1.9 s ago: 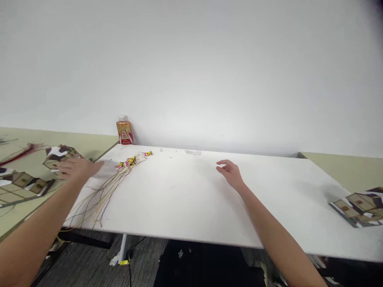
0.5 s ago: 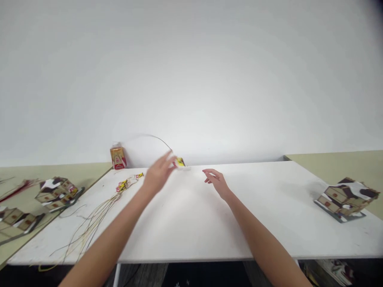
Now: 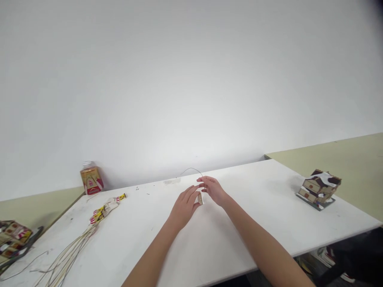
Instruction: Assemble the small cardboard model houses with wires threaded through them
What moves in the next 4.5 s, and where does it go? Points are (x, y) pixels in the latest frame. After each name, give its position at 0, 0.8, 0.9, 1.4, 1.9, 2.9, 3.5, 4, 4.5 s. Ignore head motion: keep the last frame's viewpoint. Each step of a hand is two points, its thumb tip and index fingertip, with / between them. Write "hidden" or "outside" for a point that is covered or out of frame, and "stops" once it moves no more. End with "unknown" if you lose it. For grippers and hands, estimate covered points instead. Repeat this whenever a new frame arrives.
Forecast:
cardboard model house: (318, 189) (318, 189) (318, 189) (318, 188) (261, 183) (187, 188) (189, 191) (187, 190) (186, 191)
small striped awning piece with wire: (199, 198) (208, 206) (219, 204) (282, 203) (266, 212) (225, 227) stops
loose thin dark wire: hidden hidden hidden hidden (301, 187) (301, 187) (258, 180) (304, 155) (351, 174)
left hand: (199, 201)/(201, 194) (195, 208)/(202, 199) (195, 207)/(202, 198) (199, 210)/(207, 199) (203, 211)/(206, 198) (191, 193)/(180, 185) (193, 196)/(182, 185) (191, 195)/(179, 185) (190, 196)/(177, 185)
right hand: (202, 177)/(199, 182) (234, 163)/(235, 169) (245, 167)/(248, 171) (314, 194)/(340, 192) (261, 185)/(269, 178) (206, 181)/(207, 179) (262, 181)/(261, 184) (300, 156)/(303, 160) (249, 181)/(248, 180)

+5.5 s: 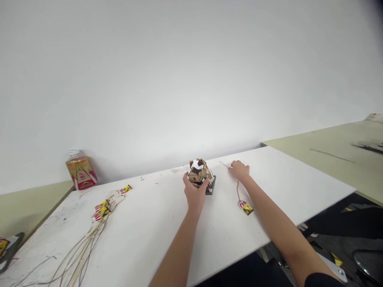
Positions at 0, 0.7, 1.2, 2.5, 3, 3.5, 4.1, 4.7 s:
cardboard model house: (201, 175) (201, 175) (196, 174) (193, 174) (197, 173) (198, 173) (207, 175) (207, 176)
small striped awning piece with wire: (246, 207) (246, 205) (248, 203) (249, 193) (250, 190) (248, 189) (245, 190) (245, 193)
left hand: (207, 179)/(189, 172) (208, 179)/(190, 169) (202, 177)/(183, 170) (197, 172)/(184, 175) (204, 174)/(186, 171) (201, 172)/(189, 173) (213, 179)/(197, 169) (212, 175)/(198, 171)
right hand: (231, 168)/(232, 167) (236, 173)/(234, 170) (228, 166)/(227, 167) (220, 170)/(221, 171) (225, 165)/(226, 166) (225, 168)/(227, 171) (221, 174)/(221, 175) (222, 185)/(216, 183)

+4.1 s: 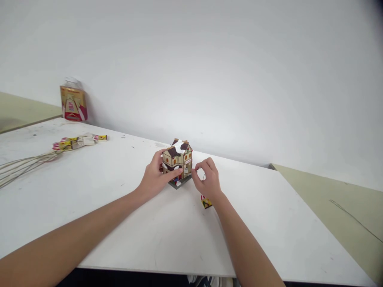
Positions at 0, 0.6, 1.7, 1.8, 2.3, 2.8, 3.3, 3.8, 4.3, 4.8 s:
cardboard model house: (178, 162) (178, 163) (175, 158) (173, 156) (169, 152) (171, 152) (175, 154) (173, 156) (175, 160) (177, 163)
small striped awning piece with wire: (206, 202) (207, 205) (203, 195) (199, 182) (190, 166) (182, 160) (186, 162) (192, 164) (188, 164) (188, 167)
left hand: (182, 170)/(172, 151) (181, 165)/(173, 154) (177, 158)/(167, 152) (176, 156)/(165, 151) (172, 152)/(161, 149) (175, 158)/(160, 144) (178, 165)/(162, 145) (178, 164)/(163, 146) (179, 164)/(166, 149) (181, 169)/(166, 152)
right hand: (195, 170)/(195, 171) (190, 181)/(185, 176) (204, 176)/(199, 164) (207, 174)/(204, 162) (213, 167)/(216, 157) (199, 169)/(198, 163) (197, 164)/(197, 163) (196, 164)/(194, 163) (193, 164)/(193, 166) (194, 166)/(192, 168)

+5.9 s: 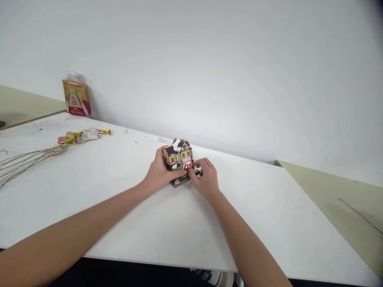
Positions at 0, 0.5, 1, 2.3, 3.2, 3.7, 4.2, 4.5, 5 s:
cardboard model house: (179, 161) (181, 163) (182, 163) outside outside outside outside outside hidden
small striped awning piece with wire: (188, 167) (187, 171) (188, 173) outside outside outside outside outside hidden
small striped awning piece with wire: hidden hidden hidden hidden hidden (73, 136) (112, 131) (142, 128) (187, 182)
right hand: (192, 168)/(193, 168) (186, 172)/(190, 156) (186, 174)/(190, 160) (190, 172)/(200, 150) (196, 169)/(199, 157) (196, 169)/(198, 157) (196, 170)/(196, 162) (198, 167)/(194, 165) (203, 158)/(200, 165)

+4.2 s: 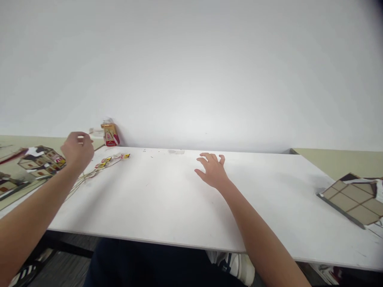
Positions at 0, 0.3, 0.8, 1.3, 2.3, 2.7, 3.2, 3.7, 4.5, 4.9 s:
cardboard model house: (353, 199) (353, 199) (353, 199) (353, 199) (349, 194) (254, 166) (176, 157) (176, 156) (171, 155) (173, 157)
small striped awning piece with wire: (132, 151) (149, 144) (188, 179) (190, 181) (309, 204) (254, 186) (183, 197) (202, 190) (201, 192) (202, 196)
right hand: (197, 169)/(197, 162) (197, 166)/(195, 165) (196, 157)/(196, 164) (219, 143)/(215, 147) (353, 203)/(381, 205) (258, 175)/(266, 172) (175, 166)/(184, 162) (209, 149)/(204, 155) (203, 157)/(203, 163) (193, 161)/(194, 160)

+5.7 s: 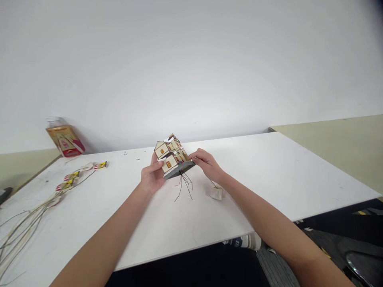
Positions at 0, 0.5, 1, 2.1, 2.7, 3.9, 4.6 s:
cardboard model house: (173, 155) (176, 157) (176, 156) (167, 152) (164, 151) (169, 154) (172, 156)
small striped awning piece with wire: (217, 194) (216, 194) (213, 193) hidden (180, 143) (189, 151) (187, 152)
left hand: (165, 161)/(165, 145) (169, 161)/(163, 146) (170, 163)/(160, 147) (162, 157)/(157, 147) (158, 156)/(151, 143) (159, 164)/(156, 141) (166, 163)/(160, 144)
right hand: (194, 159)/(188, 162) (185, 169)/(187, 164) (195, 167)/(188, 157) (217, 142)/(217, 132) (211, 155)/(203, 145) (195, 151)/(192, 154) (191, 158)/(187, 156)

